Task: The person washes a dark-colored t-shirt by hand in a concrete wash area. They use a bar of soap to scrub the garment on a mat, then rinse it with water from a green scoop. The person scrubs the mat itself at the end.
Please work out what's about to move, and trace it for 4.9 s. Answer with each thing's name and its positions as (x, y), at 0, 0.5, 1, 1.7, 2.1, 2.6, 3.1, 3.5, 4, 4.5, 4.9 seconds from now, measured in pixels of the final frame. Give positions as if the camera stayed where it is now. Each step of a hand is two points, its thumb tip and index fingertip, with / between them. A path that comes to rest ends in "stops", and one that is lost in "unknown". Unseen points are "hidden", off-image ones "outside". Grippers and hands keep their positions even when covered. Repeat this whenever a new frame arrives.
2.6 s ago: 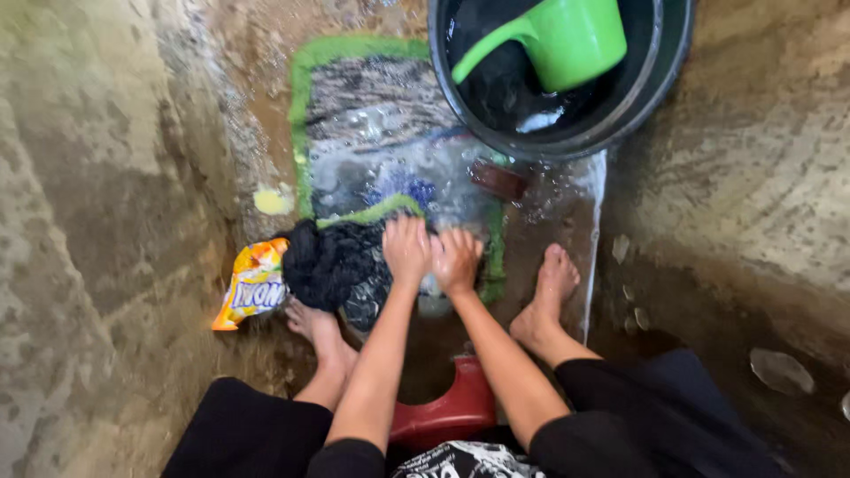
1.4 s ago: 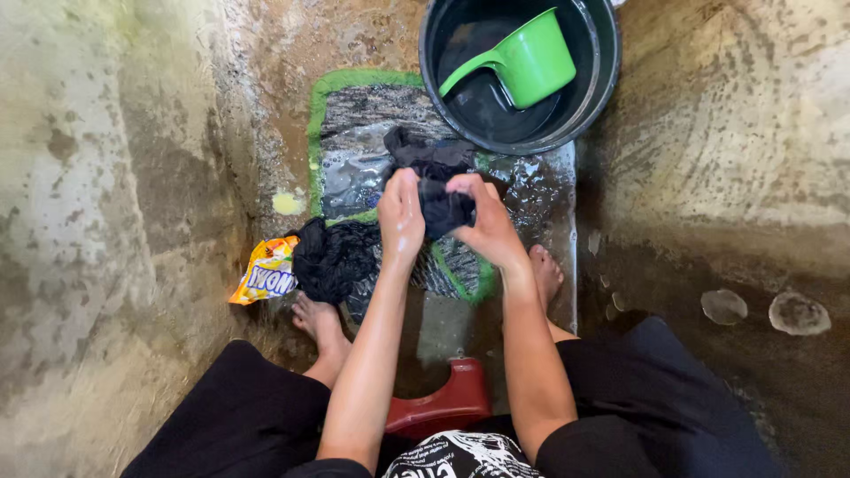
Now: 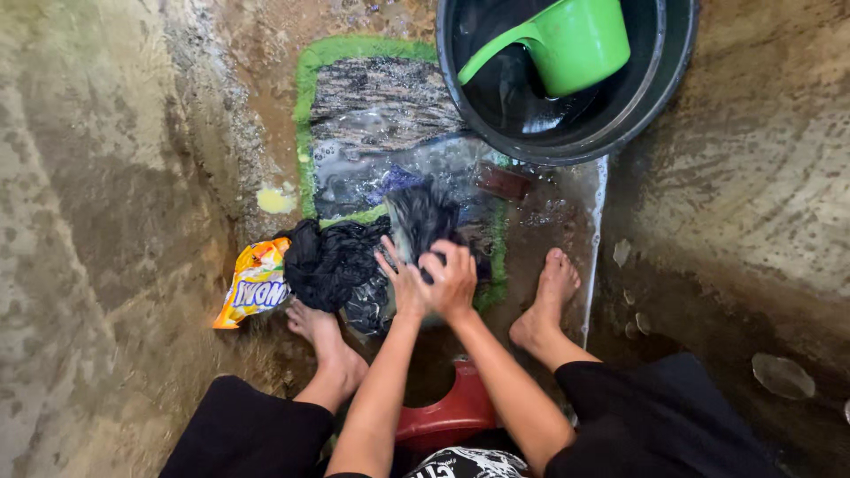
dark t-shirt with blue print: (432, 232) (433, 242) (437, 254) (437, 250) (448, 235) (434, 207) (432, 255) (447, 235) (437, 243) (433, 270) (433, 283)
left hand: (436, 265)/(416, 242) (421, 211)/(393, 194) (421, 210)/(418, 216) (411, 208)/(410, 217) (402, 191)/(416, 216) (431, 269)/(406, 257) (430, 276)/(407, 246) (430, 274)/(410, 246) (438, 236)/(402, 208) (425, 234)/(423, 237) (427, 264)/(424, 259)
right hand: (416, 257)/(425, 252) (437, 201)/(440, 184) (432, 210)/(435, 212) (434, 208)/(438, 215) (507, 205)/(492, 223) (431, 218)/(448, 192) (423, 257)/(430, 245) (423, 252)/(436, 247) (440, 209)/(444, 194) (435, 240)/(435, 239) (434, 266)/(437, 254)

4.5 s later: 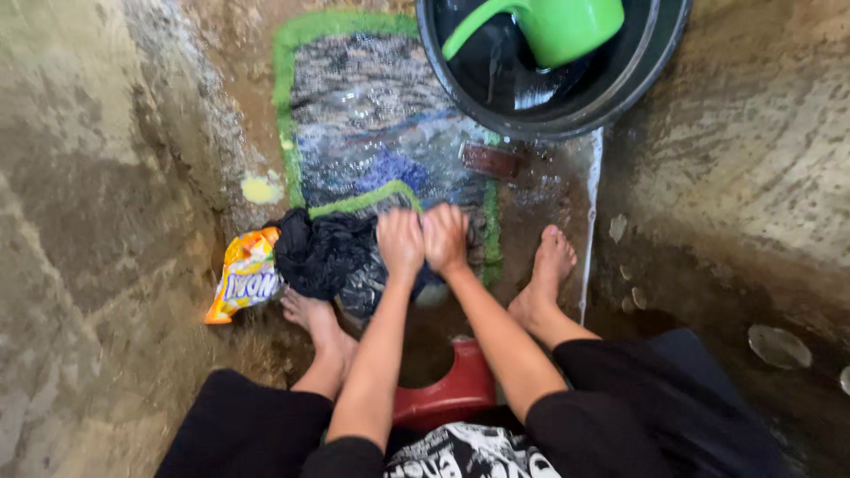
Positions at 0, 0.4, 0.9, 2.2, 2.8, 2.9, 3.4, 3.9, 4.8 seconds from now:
dark t-shirt with blue print: (425, 259) (425, 272) (420, 259) (434, 241) (447, 228) (448, 231) (437, 237) (425, 257) (410, 267)
left hand: (416, 222)/(414, 225) (418, 252)/(415, 248) (394, 236)/(387, 233) (430, 259)/(391, 226) (415, 260)/(392, 227) (421, 261)/(392, 230) (435, 202)/(424, 193) (421, 204)/(421, 206) (339, 228)/(357, 234)
right hand: (426, 229)/(427, 228) (425, 254)/(428, 243) (417, 268)/(429, 239) (410, 231)/(419, 213) (402, 255)/(414, 245) (404, 225)/(418, 215) (453, 209)/(458, 202) (430, 210)/(434, 209) (436, 273)/(442, 232)

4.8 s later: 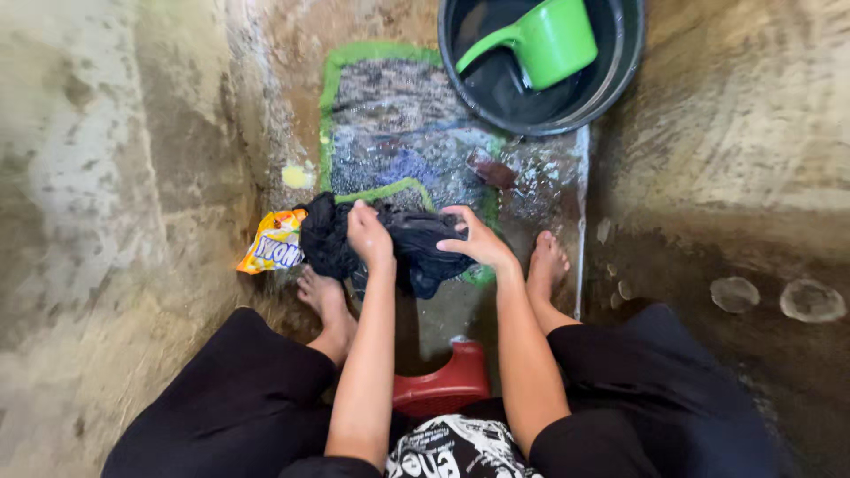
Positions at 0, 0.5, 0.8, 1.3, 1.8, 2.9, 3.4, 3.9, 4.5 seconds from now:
dark t-shirt with blue print: (418, 246) (418, 202) (433, 202) (404, 209) (410, 213) (414, 213) (411, 220) (407, 217) (414, 219)
brown scrub brush: (491, 171) (491, 171) (491, 171) (491, 171) (491, 171) (491, 171) (486, 175) (477, 192) (450, 233)
left hand: (359, 207)/(373, 217) (249, 177)/(285, 191) (344, 171)/(360, 195) (319, 209)/(322, 220) (442, 243)/(429, 223) (391, 270)/(397, 253) (412, 264)/(395, 218) (409, 257)/(379, 219) (410, 265)/(378, 223)
right hand: (441, 249)/(447, 216) (525, 182)/(544, 154) (517, 198)/(521, 185) (473, 214)/(473, 188) (513, 214)/(516, 201) (501, 184)/(506, 174) (475, 180)/(476, 160) (472, 199)/(473, 179) (431, 239)/(425, 230)

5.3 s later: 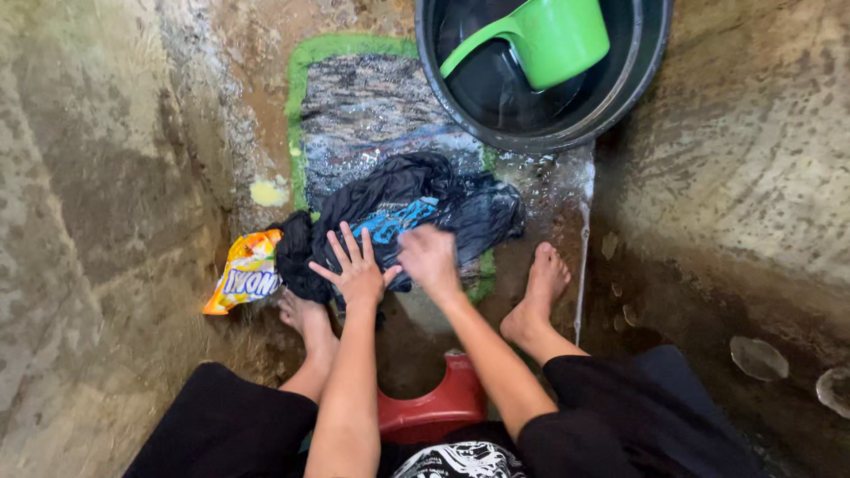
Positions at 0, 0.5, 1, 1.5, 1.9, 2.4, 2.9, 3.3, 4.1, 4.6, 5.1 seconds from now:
dark t-shirt with blue print: (409, 215) (409, 217) (408, 215) (407, 215) (403, 219) (399, 222) (403, 228) (410, 234) (396, 228) stops
brown scrub brush: (422, 246) (417, 248) (420, 245) (423, 245) (519, 193) (517, 190) (512, 229) (556, 238) (461, 219) (455, 217) (503, 194)
left hand: (398, 269)/(361, 226) (399, 268)/(361, 226) (398, 270)/(361, 226) (397, 270)/(360, 226) (400, 268)/(361, 226) (398, 270)/(359, 226) (429, 287)/(412, 250) (401, 268)/(396, 251) (403, 259)/(355, 232) (407, 260)/(361, 229) (407, 262)/(361, 228)
right hand: (414, 247)/(417, 230) (404, 246)/(411, 236) (411, 245)/(413, 233) (413, 237)/(419, 227) (485, 194)/(499, 185) (499, 190)/(520, 177) (489, 222)/(518, 213) (548, 204)/(568, 196) (444, 214)/(454, 199) (433, 222)/(439, 206) (467, 198)/(478, 186)

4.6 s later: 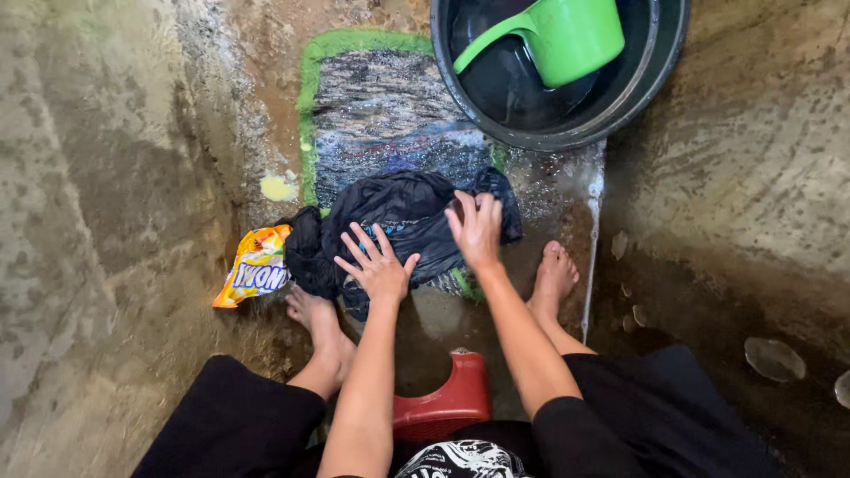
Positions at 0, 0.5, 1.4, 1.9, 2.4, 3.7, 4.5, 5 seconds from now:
dark t-shirt with blue print: (401, 228) (402, 226) (401, 227) (401, 227) (402, 225) (411, 244) (451, 278) (391, 237)
brown scrub brush: (465, 212) (514, 190) (508, 179) (496, 213) (489, 200) (536, 197) stops
left hand: (417, 255)/(371, 224) (416, 257)/(371, 223) (413, 255)/(366, 221) (413, 256)/(365, 222) (415, 257)/(369, 224) (430, 273)/(422, 260) (365, 262)/(364, 253) (302, 251)/(302, 249)
right hand: (443, 218)/(449, 202) (477, 194)/(488, 182) (487, 177)/(498, 184) (468, 213)/(483, 212) (471, 204)/(485, 202) (453, 274)/(434, 230) (570, 295)/(572, 282) (516, 129)/(511, 123)

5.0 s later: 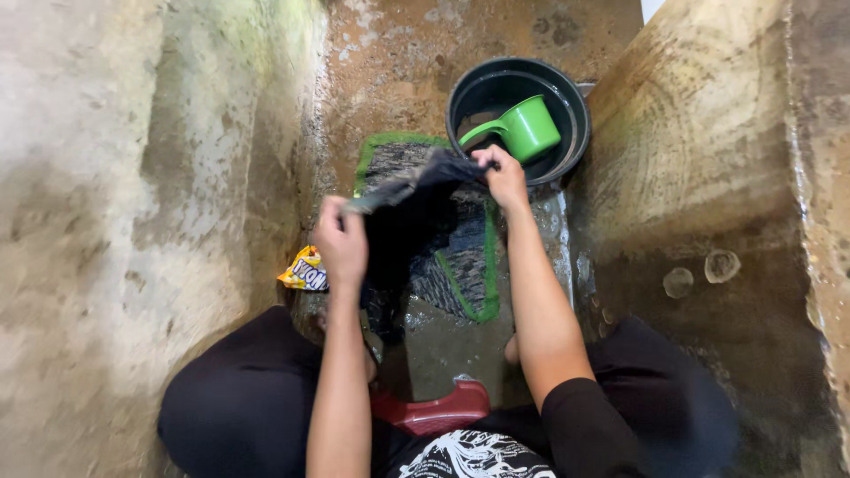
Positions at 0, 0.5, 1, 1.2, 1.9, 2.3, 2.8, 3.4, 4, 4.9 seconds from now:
dark t-shirt with blue print: (405, 226) (411, 239) (415, 237) (418, 236) (419, 245) (410, 256) (413, 254) (416, 256) (411, 252) (453, 257)
brown scrub brush: (513, 251) (513, 251) (484, 262) (471, 266) (422, 284) (476, 248) (471, 247) (414, 290) (479, 258) (555, 262)
left hand: (354, 207)/(353, 211) (431, 305)/(422, 296) (408, 294)/(408, 282) (410, 291)/(410, 282) (410, 305)/(379, 273) (411, 311)/(374, 280) (412, 312)/(375, 281) (410, 317)/(377, 283) (413, 307)/(377, 273) (373, 254)/(370, 239)
right hand: (487, 173)/(483, 167) (468, 249)/(467, 232) (475, 228)/(472, 225) (497, 226)/(496, 226) (416, 279)/(416, 265) (461, 244)/(463, 228) (452, 241)/(457, 229) (404, 287)/(402, 273) (468, 257)/(486, 236) (561, 233)/(568, 218)

